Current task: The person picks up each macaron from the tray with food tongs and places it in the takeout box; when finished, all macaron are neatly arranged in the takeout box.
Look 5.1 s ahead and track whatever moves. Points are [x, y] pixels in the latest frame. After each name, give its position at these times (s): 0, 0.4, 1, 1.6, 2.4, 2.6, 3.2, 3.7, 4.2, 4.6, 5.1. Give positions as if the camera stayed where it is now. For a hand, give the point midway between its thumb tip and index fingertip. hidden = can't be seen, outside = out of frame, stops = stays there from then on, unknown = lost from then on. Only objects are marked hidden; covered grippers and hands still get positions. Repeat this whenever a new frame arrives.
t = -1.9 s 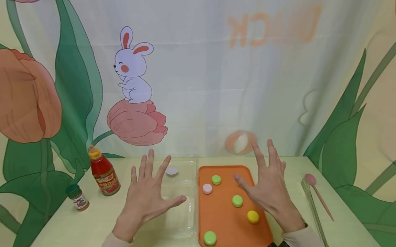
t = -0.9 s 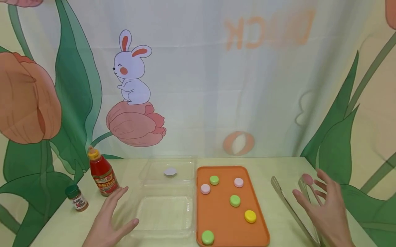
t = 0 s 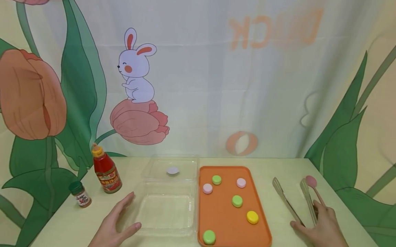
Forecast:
metal food tongs: [299, 207] [298, 205] [287, 191] [262, 189] [260, 193] [260, 194] [253, 182] [228, 174] [192, 178] [174, 188] [168, 198]
pink macaron: [241, 183] [241, 183] [241, 183] [241, 183] [242, 181] [242, 182] [235, 169] [209, 161] [173, 167] [154, 180] [150, 194]
right hand: [295, 203] [295, 205] [282, 193] [262, 194] [260, 199] [260, 199] [254, 189] [233, 181] [203, 185] [189, 191] [181, 198]

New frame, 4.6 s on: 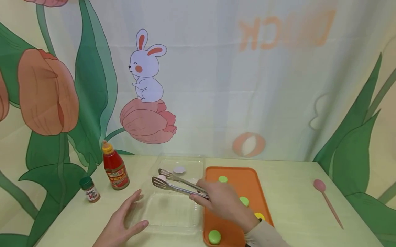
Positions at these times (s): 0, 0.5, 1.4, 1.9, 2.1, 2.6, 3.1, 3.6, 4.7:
metal food tongs: [182, 187] [176, 196] [176, 198] [175, 191] [182, 184] [216, 165] [236, 166] [241, 180] [242, 188]
pink macaron: [161, 178] [156, 192] [158, 199] stops
right hand: [196, 191] [188, 197] [187, 199] [189, 193] [195, 188] [223, 174] [240, 174] [244, 185] [244, 191]

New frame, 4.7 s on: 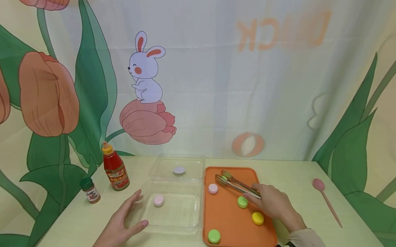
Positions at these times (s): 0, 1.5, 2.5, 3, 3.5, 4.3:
metal food tongs: [241, 187] [202, 191] [193, 198] [191, 197] [194, 183] [236, 165]
green macaron: [223, 178] [182, 183] [174, 197] [173, 201] stops
right hand: [243, 191] [214, 194] [203, 198] [201, 198] [207, 189] [241, 178]

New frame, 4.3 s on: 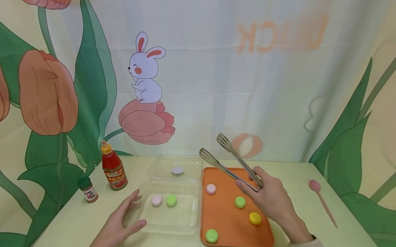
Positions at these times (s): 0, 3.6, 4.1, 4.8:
metal food tongs: [234, 165] hidden [250, 200] [213, 196]
yellow macaron: [255, 219] hidden [227, 188] [195, 190]

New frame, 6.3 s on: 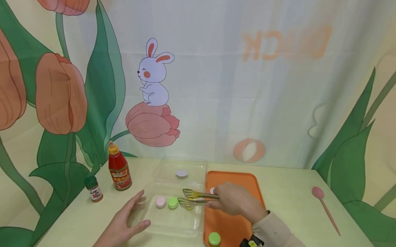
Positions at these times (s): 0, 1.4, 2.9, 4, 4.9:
metal food tongs: [204, 199] [227, 175] [238, 197] [233, 200] [226, 191]
pink macaron: [212, 191] [212, 191] [212, 191] [215, 191] [207, 176]
right hand: [211, 201] [238, 185] [243, 203] [239, 208] [235, 200]

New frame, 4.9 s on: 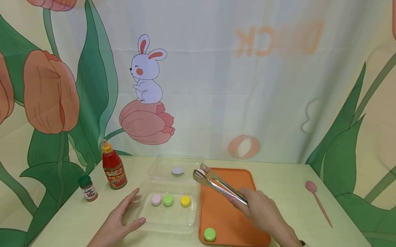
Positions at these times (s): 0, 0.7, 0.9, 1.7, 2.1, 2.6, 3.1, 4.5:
metal food tongs: [221, 187] [190, 202] [181, 204] [171, 213] [171, 212] [175, 196] [199, 183] [258, 210]
pink macaron: [202, 173] [166, 194] [159, 197] [151, 212] stops
right hand: [230, 196] [203, 208] [195, 207] [183, 212] [183, 211] [191, 201] [208, 188] [260, 213]

